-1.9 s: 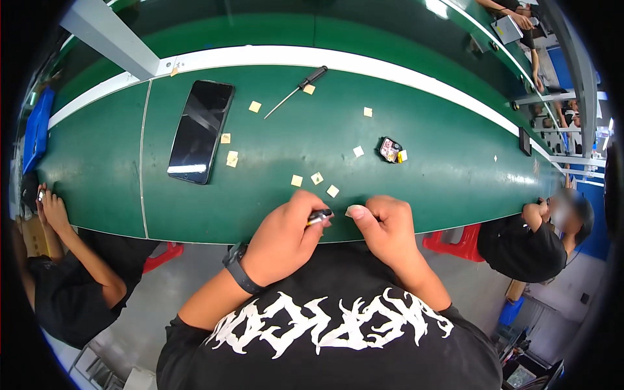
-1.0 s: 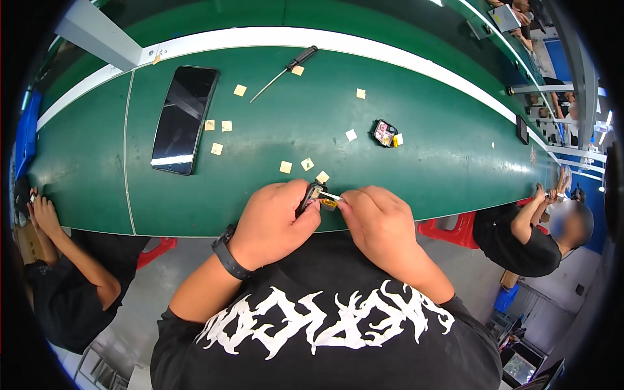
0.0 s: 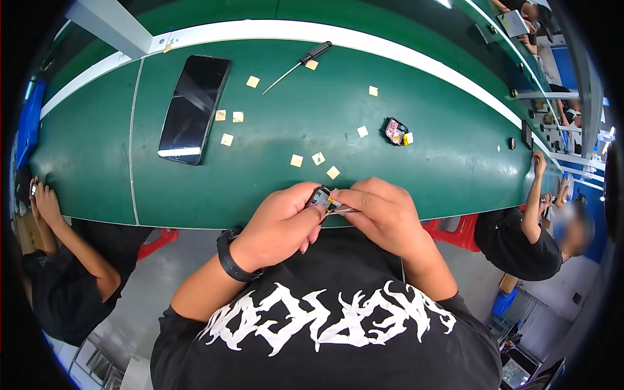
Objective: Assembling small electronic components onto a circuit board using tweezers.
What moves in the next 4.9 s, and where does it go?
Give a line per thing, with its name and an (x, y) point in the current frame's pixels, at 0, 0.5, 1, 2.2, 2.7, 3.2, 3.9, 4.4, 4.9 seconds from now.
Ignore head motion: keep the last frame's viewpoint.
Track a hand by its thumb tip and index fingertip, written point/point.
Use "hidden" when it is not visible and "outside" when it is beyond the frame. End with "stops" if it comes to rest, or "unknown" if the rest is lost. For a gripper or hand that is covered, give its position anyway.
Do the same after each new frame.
metal tweezers: (346, 210) (357, 213) (365, 217) (357, 191) (346, 191) (335, 210) (349, 192) (353, 196) (362, 210)
black module with red circuit board and battery: (322, 200) (325, 204) (329, 209) (320, 209) (308, 210) (307, 197) (311, 202) (313, 203) (316, 212)
tan square of backing paper: hidden hidden hidden (349, 183) (329, 183) (331, 184) (334, 184) (344, 187) (365, 194)
left hand: (320, 208)/(325, 214) (318, 212)/(327, 212) (322, 220)/(327, 210) (324, 220)/(324, 202) (315, 223)/(315, 211) (311, 208)/(316, 187) (318, 211)/(318, 201) (315, 214)/(313, 200) (302, 228)/(319, 197)
right hand: (347, 214)/(336, 195) (341, 219)/(338, 207) (338, 218)/(339, 214) (331, 199)/(332, 203) (316, 208)/(325, 206) (325, 215)/(323, 191) (328, 197)/(327, 191) (329, 202)/(328, 204) (334, 211)/(334, 211)

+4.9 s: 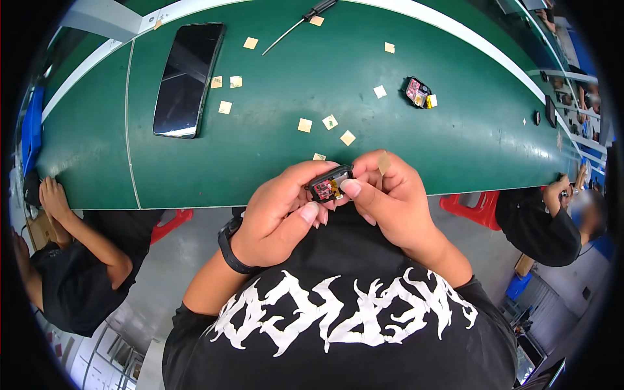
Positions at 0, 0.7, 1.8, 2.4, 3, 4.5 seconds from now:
metal tweezers: (381, 181) hidden (381, 174) (341, 172) (343, 172) (361, 180)
black module with red circuit board and battery: (329, 184) (94, 161) hidden hidden hidden hidden
black module with red circuit board and battery: (417, 93) (417, 94) (315, 162) (318, 160) (322, 162) (315, 170)
tan square of backing paper: (384, 163) (426, 81) hidden hidden hidden hidden
left hand: (312, 203)/(331, 167) (91, 167)/(90, 163) (317, 172)/(318, 145) (314, 168)/(318, 145) (306, 160)/(323, 144) (310, 179)/(316, 161)
right hand: (349, 183)/(349, 183) (415, 110)/(433, 90) (358, 173)/(393, 191) (356, 184)/(360, 176) (356, 182)/(360, 175) (332, 181)/(332, 176)

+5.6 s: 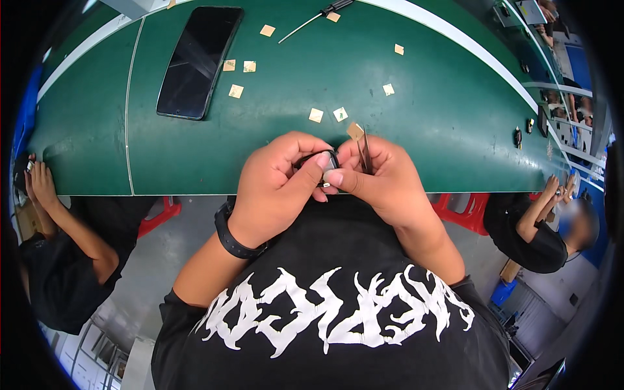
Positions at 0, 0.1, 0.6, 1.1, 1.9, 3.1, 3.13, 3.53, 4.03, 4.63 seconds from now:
metal tweezers: (366, 154) (367, 158) (368, 151) (367, 160) (395, 184) (352, 183) (352, 183) (353, 186) (387, 166) (388, 139)
black module with red circuit board and battery: (323, 164) (323, 168) (329, 166) (331, 170) (325, 168) (340, 171) (340, 170) (342, 174) (330, 162) (124, 134)
tan square of backing paper: (355, 131) (355, 137) (357, 128) (352, 140) (359, 175) hidden hidden hidden hidden hidden
left hand: (321, 158)/(327, 152) (325, 162)/(329, 157) (318, 176)/(337, 144) (320, 176)/(339, 148) (308, 186)/(332, 142) (316, 185)/(347, 145) (316, 185)/(347, 145) (316, 187)/(351, 151) (315, 177)/(334, 142) (126, 145)/(119, 132)
right hand: (330, 170)/(337, 167) (332, 173)/(339, 170) (338, 166)/(346, 168) (338, 170)/(357, 181) (361, 190)/(402, 187) (377, 199)/(370, 183) (377, 199)/(370, 182) (378, 203)/(374, 188) (393, 173)/(399, 165) (382, 140)/(387, 137)

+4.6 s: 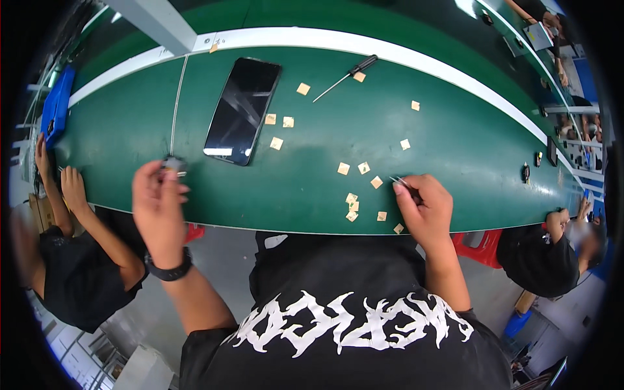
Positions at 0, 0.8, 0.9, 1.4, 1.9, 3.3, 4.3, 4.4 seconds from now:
metal tweezers: (405, 186) (402, 195) (402, 195) (399, 196) hidden hidden (398, 198) (398, 198)
black module with red circuit board and battery: (174, 166) (120, 154) (120, 154) (120, 154) (120, 154) hidden hidden hidden
left hand: (173, 174)/(166, 161) (155, 157)/(137, 151) (150, 160)/(132, 155) (229, 162)/(222, 141) (285, 186)/(287, 173) (404, 191)/(420, 164) (345, 209)/(354, 168) (347, 212)/(358, 169)
right hand: (399, 187)/(404, 185) (395, 188)/(400, 188) (395, 188)/(400, 188) (397, 188)/(401, 187) (530, 161)/(538, 173) (513, 148)/(516, 149) (373, 199)/(373, 190) (370, 199)/(369, 190)

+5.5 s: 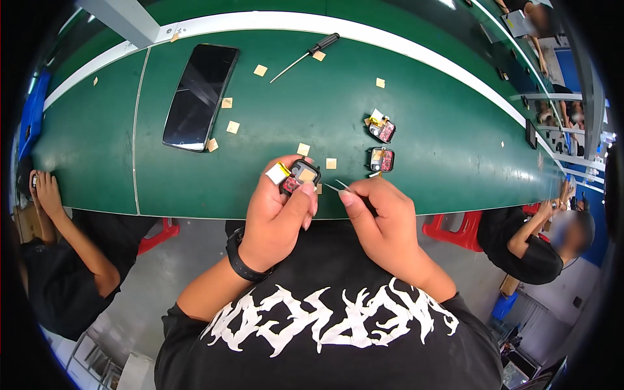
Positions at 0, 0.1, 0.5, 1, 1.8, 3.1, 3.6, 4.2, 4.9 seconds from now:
metal tweezers: (346, 190) (342, 190) (339, 188) (342, 189) (367, 193) (362, 208) (359, 178) (364, 183) (369, 182)
black module with red circuit board and battery: (300, 178) (304, 182) (314, 183) (315, 189) (318, 189) (322, 195) (319, 196) (320, 197) (319, 192)
tan square of backing paper: (307, 175) (311, 180) (319, 182) (322, 189) (360, 180) (348, 202) (357, 155) (366, 163) (377, 157)
left hand: (307, 187)/(308, 164) (310, 191)/(312, 167) (320, 193)/(318, 170) (322, 195)/(329, 174) (318, 197)/(327, 181) (319, 202)/(327, 194) (315, 208)/(327, 192) (318, 204)/(330, 193) (323, 203)/(327, 182)
right hand: (345, 196)/(350, 196) (344, 198)/(351, 195) (348, 196)/(358, 195) (342, 198)/(352, 200) (342, 198)/(350, 193) (341, 208)/(340, 197) (324, 191)/(335, 181) (332, 197)/(335, 187) (333, 194)/(338, 183)

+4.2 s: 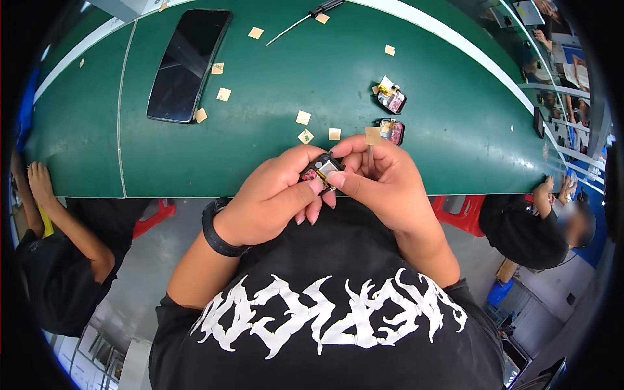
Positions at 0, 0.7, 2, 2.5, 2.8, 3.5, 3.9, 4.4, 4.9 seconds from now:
metal tweezers: (371, 158) (376, 157) (373, 175) hidden hidden hidden (400, 81) (408, 104) (355, 141)
black module with red circuit board and battery: (321, 173) (319, 167) (329, 188) (330, 184) (329, 184) (277, 178) (88, 131) (82, 125) (82, 125)
black module with red circuit board and battery: (391, 98) (391, 98) (391, 98) (391, 98) (391, 98) (391, 98) (392, 94) (386, 98) (297, 144)
tan square of backing paper: (372, 136) (385, 129) (370, 178) (371, 180) (367, 180) (378, 158) (393, 122) (408, 79) hidden
left hand: (318, 180)/(332, 168) (324, 179)/(328, 155) (316, 199)/(339, 162) (321, 195)/(335, 169) (317, 192)/(333, 167) (263, 190)/(277, 148) (90, 129)/(89, 121) (80, 111)/(64, 118) (299, 162)/(301, 113)
right hand: (334, 173)/(338, 161) (336, 169)/(341, 157) (338, 193)/(347, 182) (336, 193)/(352, 187) (335, 194)/(352, 188) (348, 174)/(353, 158) (382, 102)/(397, 80) (378, 110)/(385, 103) (338, 148)/(350, 164)

